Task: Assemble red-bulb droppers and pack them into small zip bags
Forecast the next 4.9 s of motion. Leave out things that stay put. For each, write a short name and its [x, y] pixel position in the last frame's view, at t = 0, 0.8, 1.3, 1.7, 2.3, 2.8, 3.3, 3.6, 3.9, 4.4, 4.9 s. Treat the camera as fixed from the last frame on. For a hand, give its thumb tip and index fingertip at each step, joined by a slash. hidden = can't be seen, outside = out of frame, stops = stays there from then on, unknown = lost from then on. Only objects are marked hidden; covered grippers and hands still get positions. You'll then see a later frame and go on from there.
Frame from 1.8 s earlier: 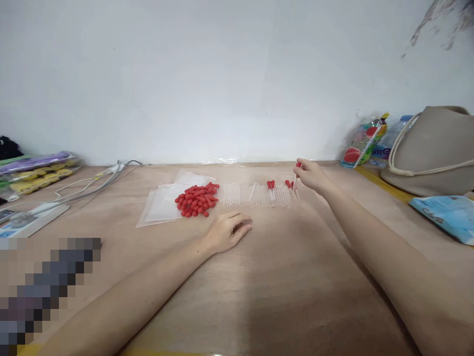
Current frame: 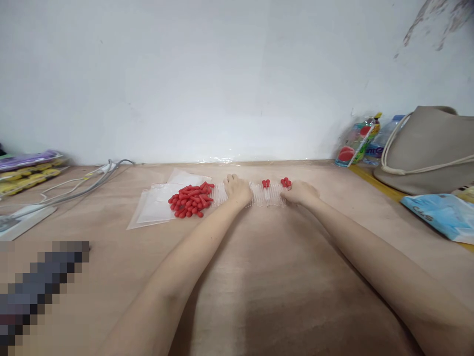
red rubber bulb: hidden hidden hidden [199, 192] [240, 220] [240, 220] [243, 224] [244, 226] [244, 229] [244, 228] hidden
clear glass dropper tube: hidden [280, 193] [273, 205] [263, 204] [257, 216] [255, 219] [256, 223] [257, 226] [257, 228] [254, 229] hidden
left hand: [249, 188]/[242, 188] [216, 200]/[213, 200] [215, 197]/[210, 197] [211, 193]/[209, 187] [244, 224]/[245, 220] [244, 223]/[245, 220] [245, 226]/[249, 225] [248, 231]/[250, 228] [249, 233]/[251, 230] [247, 231]/[250, 229] [242, 227]/[244, 210]
right hand: [287, 195]/[290, 196] [281, 190]/[282, 197] [276, 208]/[275, 209] [275, 209]/[269, 206] [266, 219]/[260, 216] [264, 224]/[258, 221] [264, 224]/[256, 223] [266, 226]/[261, 228] [264, 228]/[266, 235] [257, 227]/[260, 236] unknown

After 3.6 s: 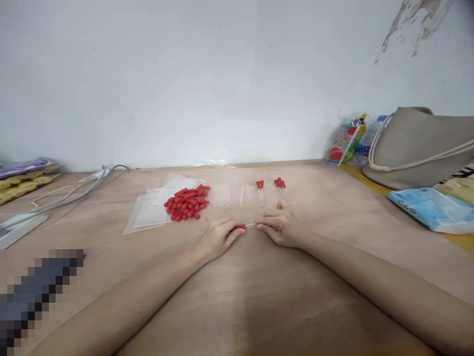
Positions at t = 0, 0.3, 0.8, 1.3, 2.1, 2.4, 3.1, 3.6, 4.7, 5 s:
clear glass dropper tube: hidden hidden hidden hidden hidden hidden [270, 190] [255, 210] [248, 219] [250, 223]
left hand: [244, 231]/[245, 228] [245, 233]/[246, 230] [242, 231]/[246, 229] [238, 227]/[239, 211] [238, 228]/[242, 218] [238, 227]/[242, 219] [223, 209]/[223, 207] [206, 199]/[206, 202] [239, 220]/[242, 221] [240, 225]/[244, 227]

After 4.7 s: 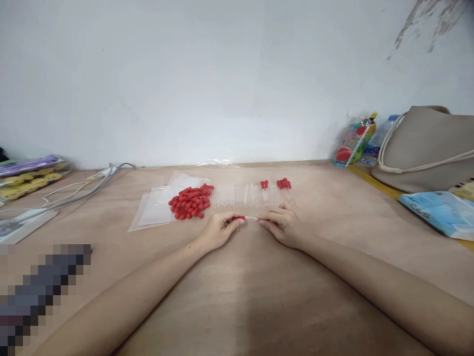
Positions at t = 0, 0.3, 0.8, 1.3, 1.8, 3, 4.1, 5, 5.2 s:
red rubber bulb: [239, 218] [241, 224] [241, 228] [240, 226] [282, 172] [291, 186] stops
clear glass dropper tube: [253, 219] [254, 223] [254, 227] [253, 225] [291, 182] hidden hidden hidden hidden
clear glass dropper tube: hidden hidden hidden hidden hidden hidden [315, 166] [299, 189] [276, 199]
left hand: [243, 220]/[246, 221] [244, 225]/[248, 227] [247, 231]/[248, 230] [247, 229]/[247, 226] [242, 226]/[244, 222] [243, 226]/[245, 224] [242, 226]/[245, 224] [228, 208]/[224, 211] [210, 197]/[210, 193]
right hand: [262, 221]/[257, 222] [263, 222]/[257, 224] [262, 225]/[263, 231] [259, 224]/[261, 230] [288, 185]/[288, 187] [280, 193]/[283, 198] [311, 173]/[308, 175] [297, 186]/[299, 182] [279, 208]/[274, 197]

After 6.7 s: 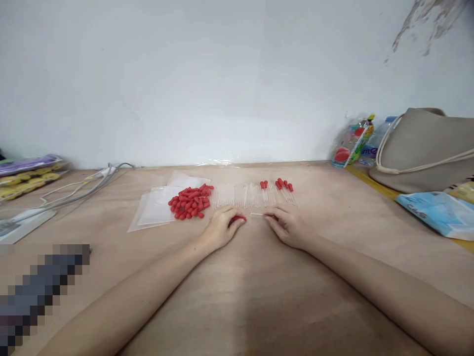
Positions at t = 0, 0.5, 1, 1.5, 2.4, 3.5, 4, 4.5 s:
red rubber bulb: [239, 219] [244, 217] [245, 225] [244, 229] [286, 179] hidden hidden hidden
clear glass dropper tube: [258, 215] [258, 218] [258, 224] [256, 228] [293, 186] hidden hidden hidden
clear glass dropper tube: hidden hidden hidden hidden hidden [282, 207] [271, 203] [264, 207]
left hand: [243, 219]/[246, 220] [247, 221]/[249, 219] [249, 228]/[251, 228] [251, 232]/[252, 230] [244, 227]/[245, 226] [244, 227]/[247, 225] [205, 193]/[202, 195] [199, 192]/[196, 192]
right hand: [270, 219]/[263, 217] [266, 224]/[262, 223] [266, 225]/[262, 228] [261, 227]/[265, 234] [290, 187]/[294, 191] [285, 213]/[290, 217] [277, 210]/[279, 214] [272, 216]/[265, 210]

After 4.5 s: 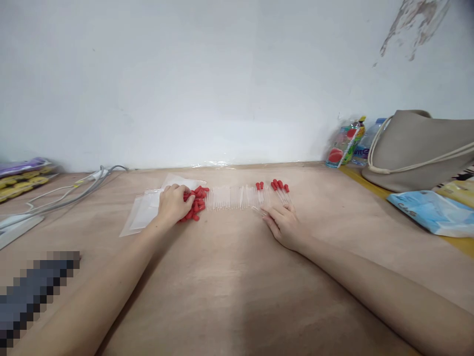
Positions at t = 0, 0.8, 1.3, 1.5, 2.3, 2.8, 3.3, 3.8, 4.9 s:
red rubber bulb: [187, 195] [238, 221] [240, 226] [238, 229] [240, 218] hidden hidden hidden hidden
clear glass dropper tube: [259, 209] [252, 220] [252, 226] [252, 228] [254, 219] hidden hidden hidden hidden
clear glass dropper tube: hidden hidden hidden hidden hidden hidden hidden [268, 192] [263, 205]
left hand: [194, 195]/[191, 195] [244, 226]/[237, 222] [245, 229]/[246, 228] [246, 230]/[247, 230] [245, 231]/[244, 214] [242, 231]/[245, 224] [242, 231]/[246, 227] [240, 228]/[243, 224] [235, 227]/[234, 226]
right hand: [267, 217]/[260, 212] [259, 225]/[257, 225] [260, 226]/[254, 228] [259, 227]/[255, 229] [260, 220]/[256, 223] [272, 188]/[277, 194] [272, 194]/[274, 196] [266, 190]/[270, 193] [270, 210]/[266, 208]

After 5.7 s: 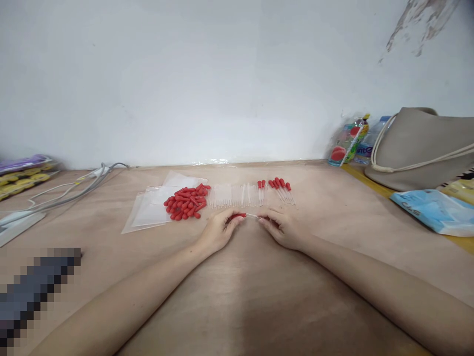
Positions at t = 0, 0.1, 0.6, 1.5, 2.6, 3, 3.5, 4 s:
red rubber bulb: [240, 215] [240, 216] [242, 225] [248, 212] hidden hidden hidden hidden
left hand: [242, 217]/[245, 216] [242, 218]/[245, 218] [246, 228]/[248, 227] [242, 222]/[242, 207] [242, 227]/[245, 224] [242, 227]/[245, 225] [217, 206]/[214, 206] [205, 200]/[203, 202]
right hand: [262, 221]/[256, 219] [262, 222]/[255, 220] [263, 224]/[257, 225] [263, 218]/[269, 229] [287, 188]/[291, 191] [267, 191]/[271, 196] [261, 186]/[269, 192] [270, 208]/[270, 208]

